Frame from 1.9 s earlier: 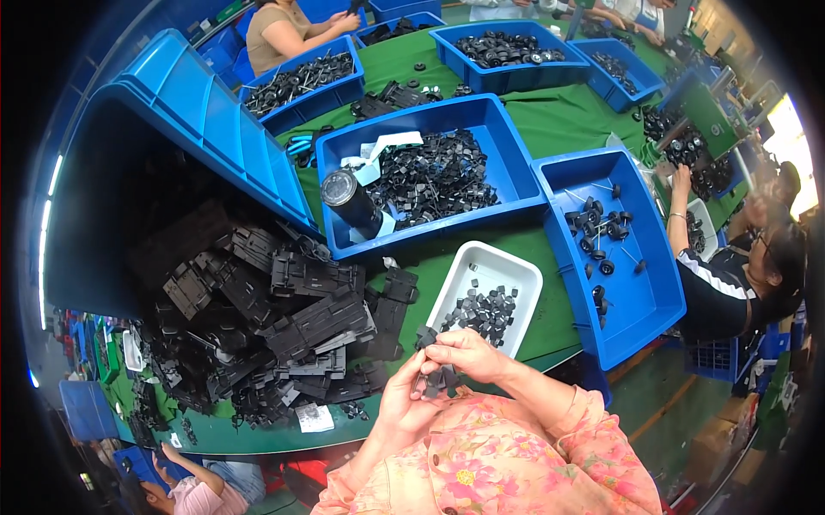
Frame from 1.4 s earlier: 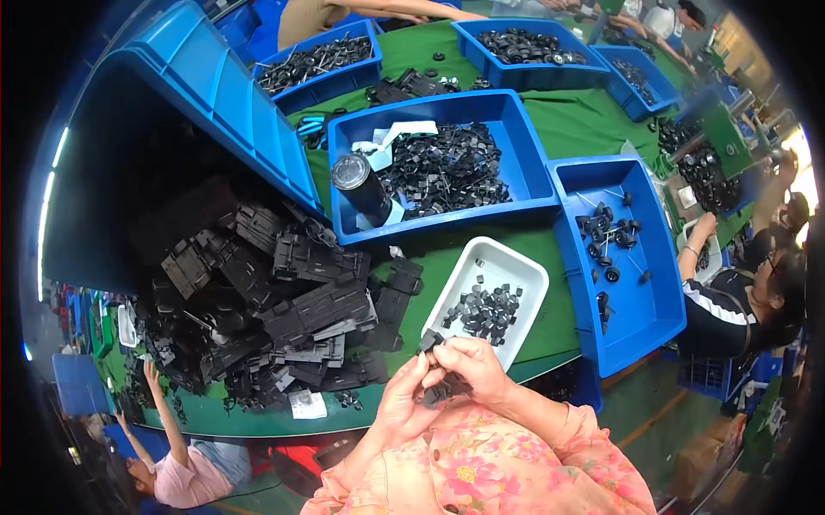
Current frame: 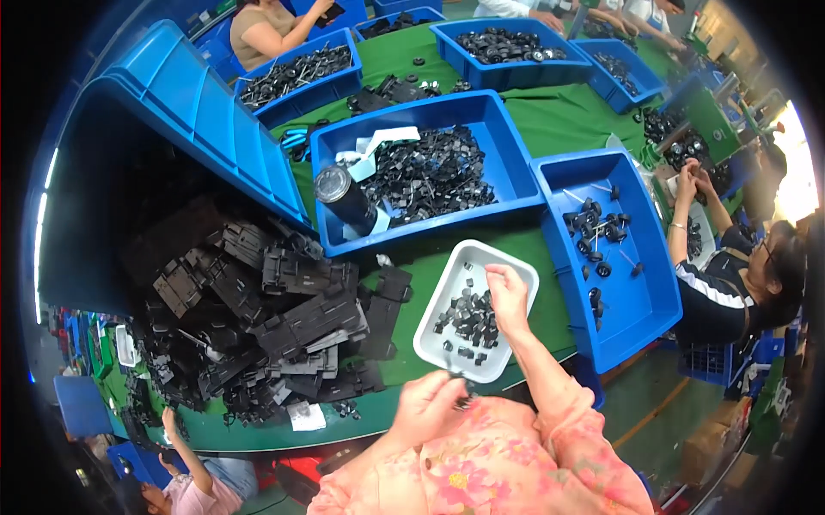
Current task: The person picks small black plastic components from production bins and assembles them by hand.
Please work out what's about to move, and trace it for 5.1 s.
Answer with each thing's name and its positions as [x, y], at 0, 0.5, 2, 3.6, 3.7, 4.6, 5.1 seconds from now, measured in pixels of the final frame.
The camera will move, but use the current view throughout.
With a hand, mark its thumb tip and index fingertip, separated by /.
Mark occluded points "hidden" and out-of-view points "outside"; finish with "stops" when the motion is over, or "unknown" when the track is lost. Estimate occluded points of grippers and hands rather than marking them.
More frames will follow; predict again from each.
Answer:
bunch of small black plastic parts on sprues: [462, 391] [444, 358] [451, 279] [436, 307] [422, 305] [359, 393] hidden
left hand: [457, 382]/[460, 389] [432, 332]/[443, 352] [440, 252]/[451, 266] [421, 280]/[434, 291] [408, 278]/[420, 287] [345, 383]/[360, 382] [359, 483]/[363, 483]
right hand: [491, 272]/[485, 268] [447, 318]/[440, 331] [476, 331]/[471, 337] [447, 354]/[452, 350] [442, 376]/[447, 373] [475, 324]/[490, 324] [477, 324]/[482, 320]

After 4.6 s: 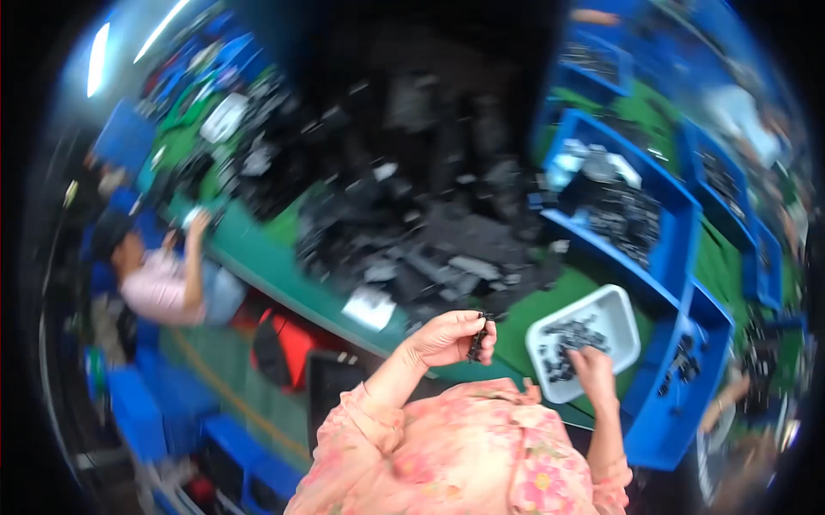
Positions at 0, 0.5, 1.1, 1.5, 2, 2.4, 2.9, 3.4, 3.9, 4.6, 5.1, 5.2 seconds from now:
left hand: [474, 319]/[487, 329] [332, 398]/[334, 399] [524, 320]/[529, 321] [614, 236]/[612, 236] [619, 243]/[614, 239] [612, 232]/[612, 232] [616, 225]/[615, 233] [614, 216]/[608, 218] [617, 219]/[611, 222] stops
right hand: [575, 354]/[582, 362] [572, 354]/[575, 355] [624, 235]/[624, 237] [619, 230]/[619, 234] [630, 233]/[629, 232] [619, 235]/[619, 236] [618, 237]/[621, 232] [649, 232]/[647, 235] [633, 235]/[635, 238] [630, 237]/[628, 236] [633, 245]/[634, 252] [638, 239]/[637, 243]

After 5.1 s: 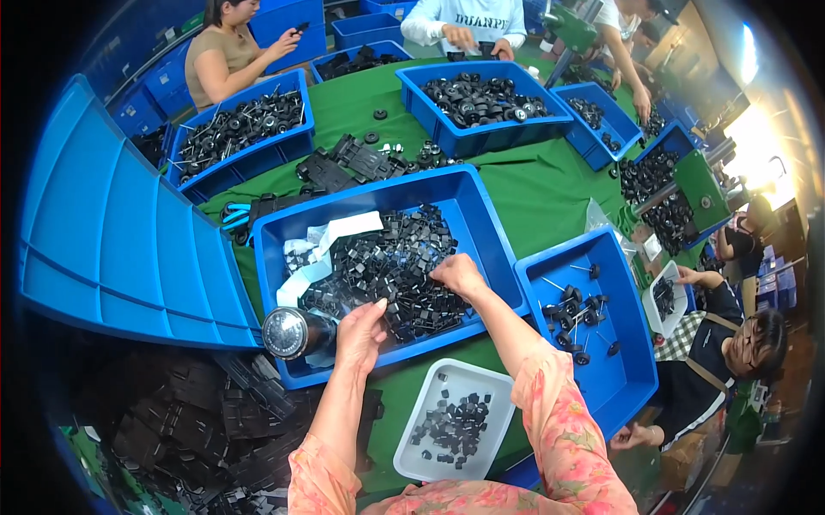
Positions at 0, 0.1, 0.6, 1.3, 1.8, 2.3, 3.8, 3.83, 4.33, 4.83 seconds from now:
bunch of small black plastic parts on sprues: [388, 313] [390, 312] [387, 307] [373, 308] [380, 310] [422, 409] [415, 483] [415, 484] [408, 500] [405, 489]
left hand: [383, 302]/[380, 306] [383, 303]/[380, 307] [390, 309]/[391, 312] [367, 298]/[369, 306] [377, 299]/[367, 318] [409, 400]/[416, 411] [405, 474]/[417, 487] [405, 474]/[417, 487] [384, 483]/[393, 497] [390, 472]/[396, 488]
right hand: [432, 276]/[440, 276] [429, 271]/[434, 272] [392, 293]/[398, 296] [409, 304]/[413, 300] [442, 278]/[440, 284] [422, 389]/[425, 395] [419, 495]/[419, 491] [419, 495]/[419, 491] [463, 418]/[455, 432] [421, 486]/[423, 484]

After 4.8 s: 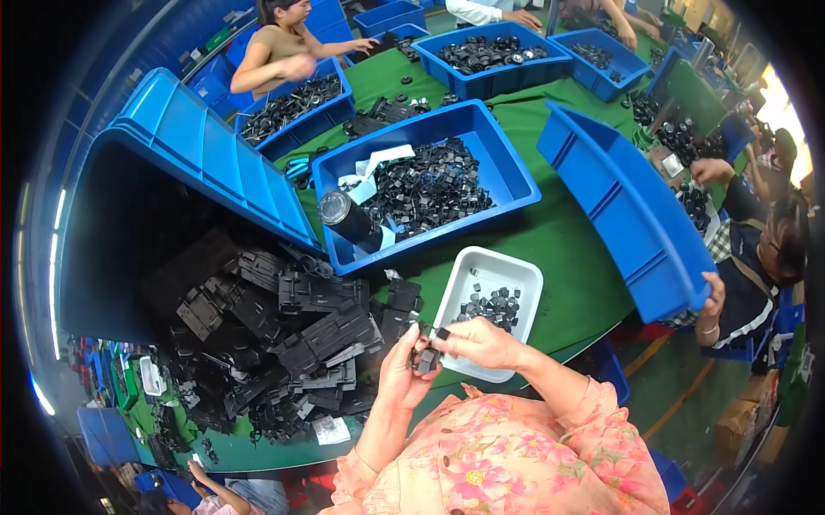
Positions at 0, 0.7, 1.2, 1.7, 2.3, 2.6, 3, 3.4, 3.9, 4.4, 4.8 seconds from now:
bunch of small black plastic parts on sprues: [427, 350] [430, 333] [405, 295] [410, 302] [438, 312] [402, 295] [439, 330] [447, 354] [452, 371] [408, 389] [448, 382]
left hand: [413, 328]/[418, 348] [421, 317]/[434, 339] [401, 291]/[416, 302] [405, 298]/[420, 312] [428, 298]/[441, 315] [400, 297]/[412, 310] [439, 325]/[443, 348] [459, 355]/[453, 374] [454, 380]/[452, 391] [409, 402]/[406, 414] [445, 391]/[438, 406]
right hand: [440, 343]/[447, 353] [433, 330]/[437, 358] [426, 371]/[435, 370] [488, 307]/[503, 319] [445, 341]/[451, 346] [468, 375]/[465, 377] [463, 312]/[467, 329] [481, 309]/[468, 317] [453, 370]/[464, 369] [543, 292]/[548, 307] [455, 370]/[466, 381]

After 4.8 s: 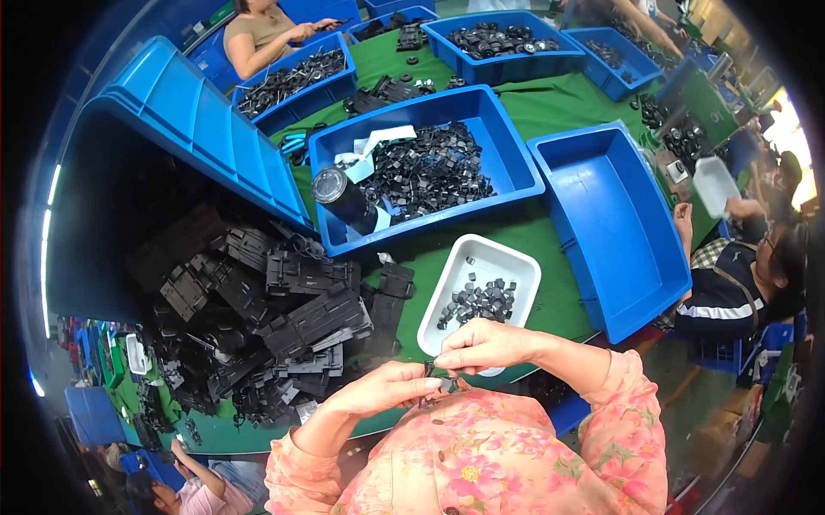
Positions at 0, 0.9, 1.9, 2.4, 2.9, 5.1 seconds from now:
bunch of small black plastic parts on sprues: [440, 376] [419, 353] [369, 413] [338, 469] hidden hidden
left hand: [436, 385]/[429, 400] [422, 368]/[424, 362] [378, 426]/[382, 412] [328, 469]/[340, 467] [390, 489]/[393, 487] [423, 190]/[425, 190]
right hand: [448, 364]/[459, 376] [444, 359]/[440, 358] [481, 341]/[498, 331] [489, 293]/[494, 292] [486, 311]/[485, 307] [442, 181]/[452, 186]

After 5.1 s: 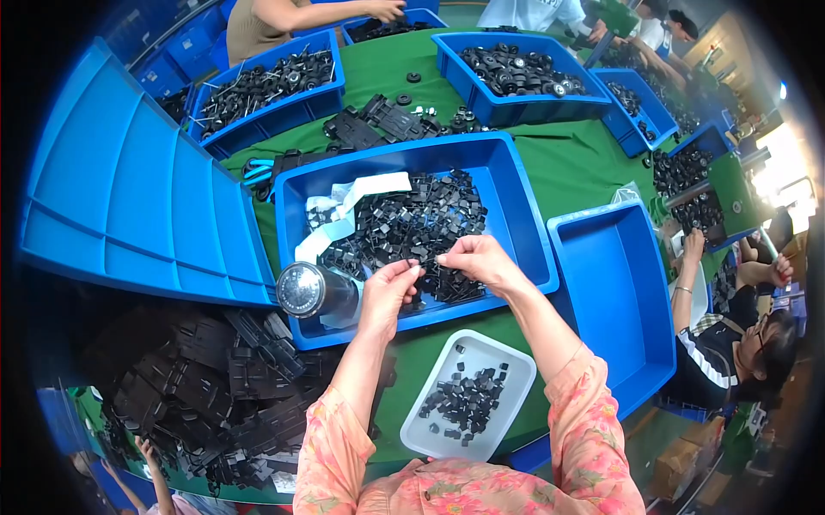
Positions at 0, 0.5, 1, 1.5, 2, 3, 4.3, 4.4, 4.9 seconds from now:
bunch of small black plastic parts on sprues: [418, 269] [414, 272] [410, 267] [416, 268] [423, 277] [414, 276] [407, 281] stops
left hand: [418, 270]/[418, 265] [417, 271]/[415, 267] [413, 267]/[415, 263] [417, 270]/[420, 265] [423, 273]/[425, 270] [406, 264]/[409, 268] [403, 268]/[401, 270] stops
right hand: [442, 259]/[452, 265] [449, 284]/[459, 281] [460, 270]/[463, 268] [429, 284]/[435, 278] [430, 282]/[437, 278] [438, 271]/[440, 267] [475, 234]/[472, 229] [477, 234]/[469, 227] [485, 241]/[492, 236]

